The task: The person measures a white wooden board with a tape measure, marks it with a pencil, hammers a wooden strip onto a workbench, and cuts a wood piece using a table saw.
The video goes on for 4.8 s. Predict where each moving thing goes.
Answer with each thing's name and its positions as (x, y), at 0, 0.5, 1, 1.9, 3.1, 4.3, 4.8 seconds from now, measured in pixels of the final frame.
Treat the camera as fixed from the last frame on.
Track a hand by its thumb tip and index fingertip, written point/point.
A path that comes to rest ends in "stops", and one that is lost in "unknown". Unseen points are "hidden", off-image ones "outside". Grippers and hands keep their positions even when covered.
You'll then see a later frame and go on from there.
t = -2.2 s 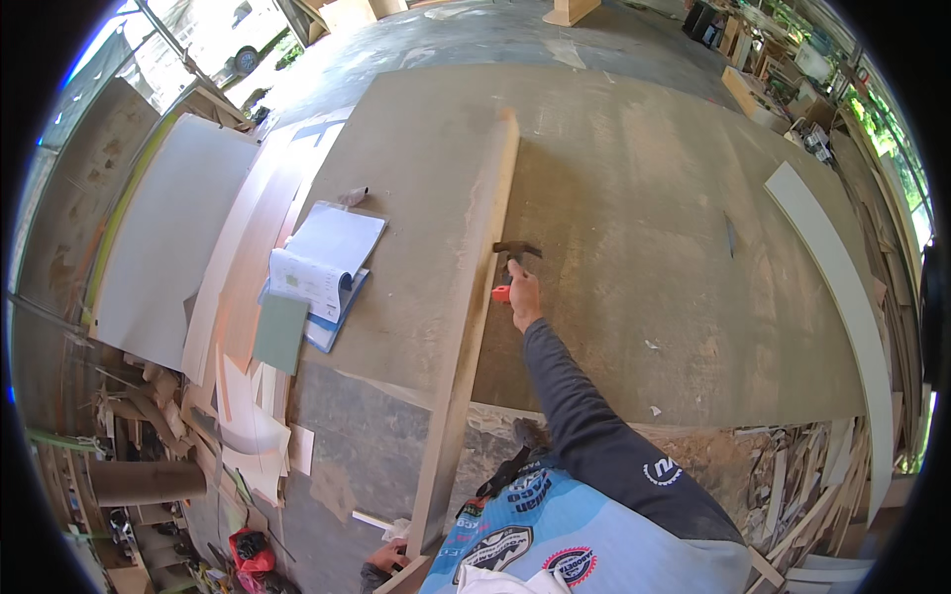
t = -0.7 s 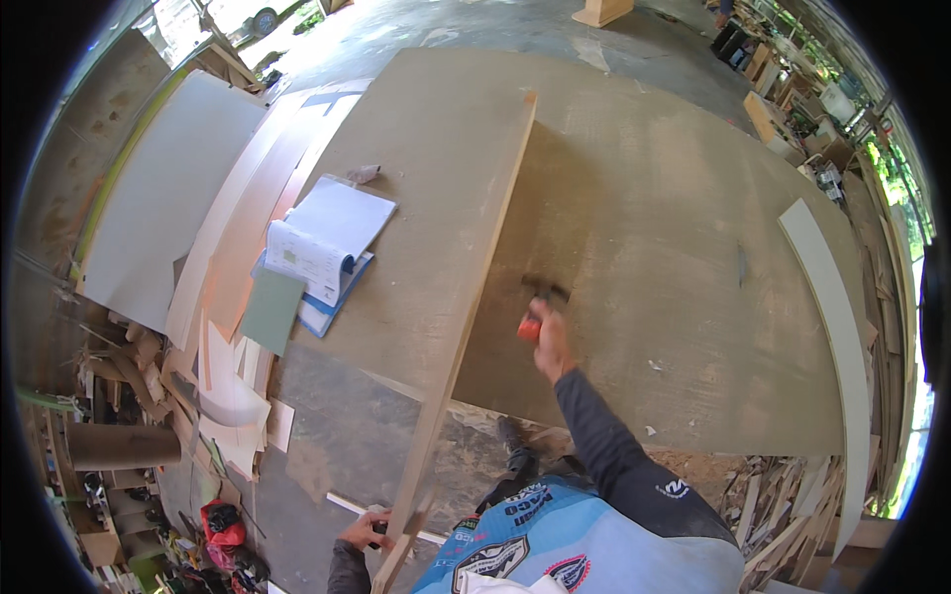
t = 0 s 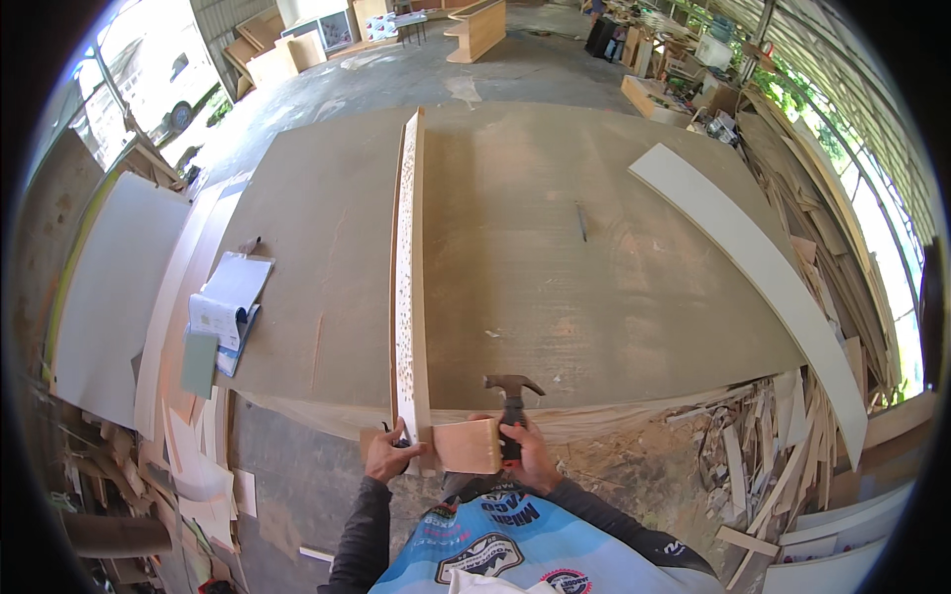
claw hammer with red and black handle: (513, 408) (561, 442) (556, 421) (590, 372) stops
long T-shaped wooden fence strip with nail holes: (409, 282) (455, 275) (455, 275) (455, 275) (430, 219) (416, 255) (413, 255)
black and yellow tape measure: (401, 444) (366, 459) (371, 365) (526, 369) (692, 258) (683, 249) (681, 247)
left hand: (425, 450)/(395, 421) (385, 432)/(369, 419) (381, 327)/(387, 320) (529, 361)/(530, 348) (448, 247)/(450, 244) (435, 393)/(383, 378) (432, 396)/(384, 375)
right hand: (505, 426)/(501, 422) (546, 462)/(555, 448) (546, 429)/(559, 420) (513, 382)/(534, 355) (685, 262)/(685, 254) (677, 249)/(677, 248) (675, 248)/(676, 248)

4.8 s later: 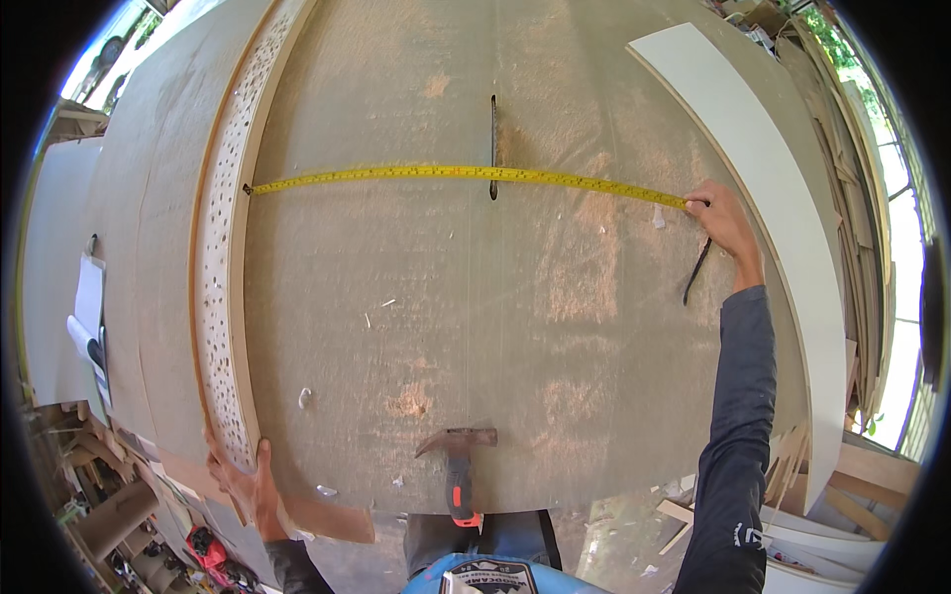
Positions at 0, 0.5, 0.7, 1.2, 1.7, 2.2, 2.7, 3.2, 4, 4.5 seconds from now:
long T-shaped wooden fence strip with nail holes: (221, 223) (214, 212) (210, 214) (197, 212) (188, 211) stops
black and yellow tape measure: (701, 205) (698, 207) (693, 207) (677, 207) (664, 200) stops
left hand: (262, 445)/(201, 430) (256, 449)/(198, 431) (247, 445)/(193, 428) (231, 440)/(184, 424) (217, 435)/(176, 421) stops
right hand: (690, 205)/(691, 202) (687, 204)/(686, 199) (682, 202)/(681, 196) (667, 198)/(664, 195) (650, 192)/(647, 188) stops

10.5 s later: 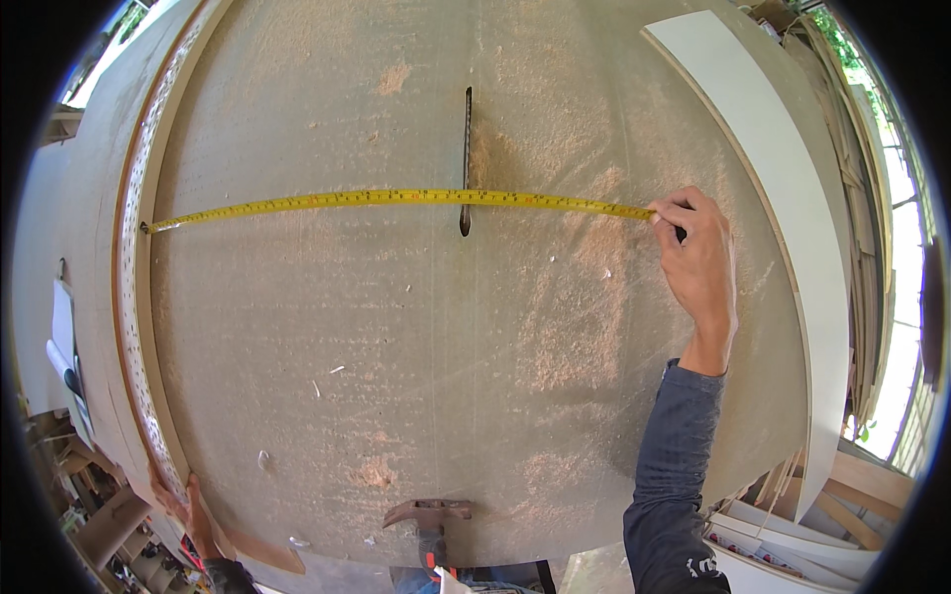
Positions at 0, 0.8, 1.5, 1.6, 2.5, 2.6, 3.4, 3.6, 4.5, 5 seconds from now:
claw hammer with red and black handle: (431, 533) (431, 533) (431, 533) (431, 533) (431, 533) (431, 533) (431, 533) (446, 513) (63, 412) (124, 350)
long T-shaped wooden fence strip with nail holes: (132, 244) (136, 247) (149, 233) (154, 232) (250, 198) (266, 198) (290, 183) stops
black and yellow tape measure: (676, 229) (674, 225) (660, 220) (657, 219) (588, 433) (463, 466) (138, 475) stops
left hand: (188, 477)/(149, 462) (189, 476)/(149, 460) (197, 473)/(148, 459) (200, 471)/(150, 457) (233, 447)/(174, 428) (241, 441)/(177, 425) (247, 446)/(184, 426) (235, 455)/(172, 432) (225, 440)/(162, 403) (231, 443)/(167, 401)
right hand: (662, 217)/(655, 209) (662, 213)/(655, 208) (647, 218)/(639, 209) (645, 220)/(639, 211) (576, 424)/(580, 405) (454, 451)/(455, 433) (206, 470)/(189, 445) (435, 471)/(485, 469) (103, 392)/(112, 365) (160, 349)/(180, 327)

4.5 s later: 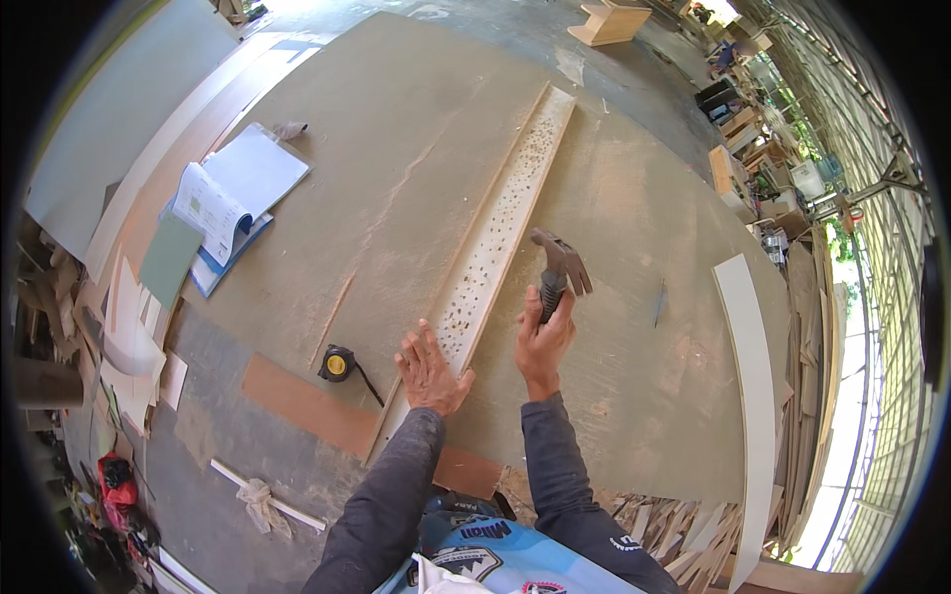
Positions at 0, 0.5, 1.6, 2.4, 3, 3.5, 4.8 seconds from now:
claw hammer with red and black handle: (554, 279) (521, 280) (548, 153) (534, 156) (520, 339) (517, 385) (412, 293)
left hand: (467, 375)/(421, 324) (476, 378)/(431, 326) (496, 331)/(492, 275) (498, 329)/(495, 273) (498, 312)/(488, 266) (448, 415)/(442, 374) (444, 423)/(439, 381)
right hand: (529, 290)/(547, 285) (505, 294)/(520, 293) (533, 168)/(546, 175) (533, 169)/(548, 177) (515, 348)/(504, 363) (505, 392)/(508, 399) (400, 305)/(418, 305)

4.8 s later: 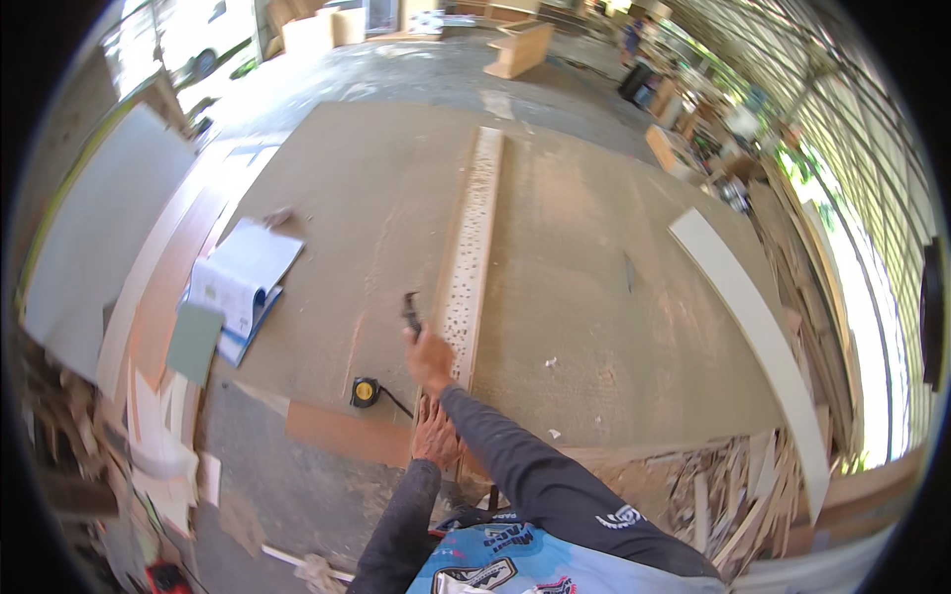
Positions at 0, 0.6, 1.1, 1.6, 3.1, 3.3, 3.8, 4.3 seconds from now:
claw hammer with red and black handle: (413, 319) (390, 353) stops
long white wooden board: (768, 342) (768, 342) (768, 342) (768, 342) (786, 443) (783, 441) (782, 460) (772, 469)
left hand: (471, 427)/(456, 392) (439, 410)/(430, 379) (536, 352)/(516, 341) (713, 401)/(709, 397) (763, 475)/(772, 446) (768, 472)/(768, 446) (758, 524)/(751, 508) (721, 548)/(712, 548)
right hand: (406, 335)/(421, 334) (634, 467)/(634, 463) outside (665, 572)/(661, 571) (795, 518)/(790, 523) (783, 537)/(778, 541) (756, 567)/(750, 569) (743, 580)/(734, 577)

